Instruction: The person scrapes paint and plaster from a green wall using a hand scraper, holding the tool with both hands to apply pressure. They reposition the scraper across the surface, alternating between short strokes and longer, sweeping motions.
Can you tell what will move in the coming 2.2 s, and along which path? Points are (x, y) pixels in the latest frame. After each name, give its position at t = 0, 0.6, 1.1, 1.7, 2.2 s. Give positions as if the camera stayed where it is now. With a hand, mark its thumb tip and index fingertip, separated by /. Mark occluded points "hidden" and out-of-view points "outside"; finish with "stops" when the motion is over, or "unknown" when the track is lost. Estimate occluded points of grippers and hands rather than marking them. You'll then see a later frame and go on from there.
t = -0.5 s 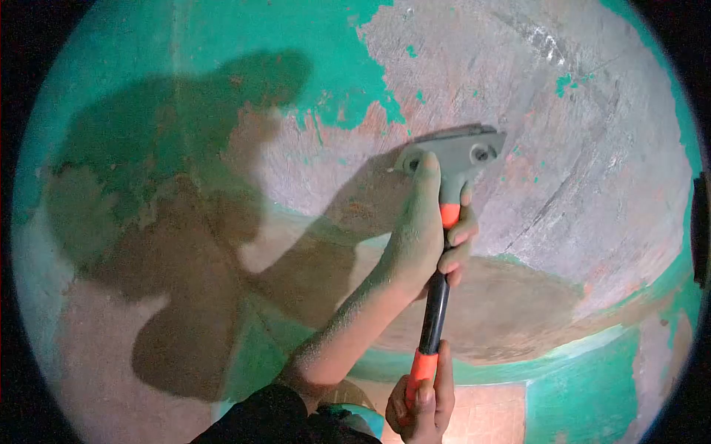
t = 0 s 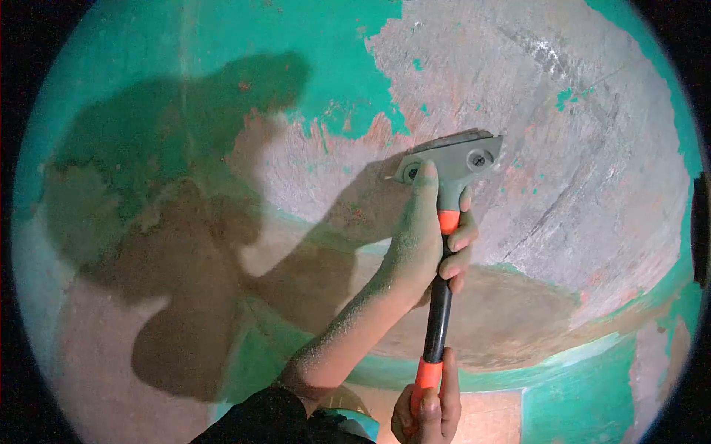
gray scraper with orange and black handle: (446, 255) (441, 247) (438, 237) (436, 244) (432, 244)
left hand: (424, 159)/(468, 206) (418, 148)/(460, 195) (410, 132)/(457, 183) (413, 148)/(456, 196) (417, 145)/(455, 197)
right hand: (430, 398)/(446, 348) (431, 394)/(444, 345) (424, 391)/(438, 340) (422, 396)/(436, 344) (406, 397)/(425, 346)

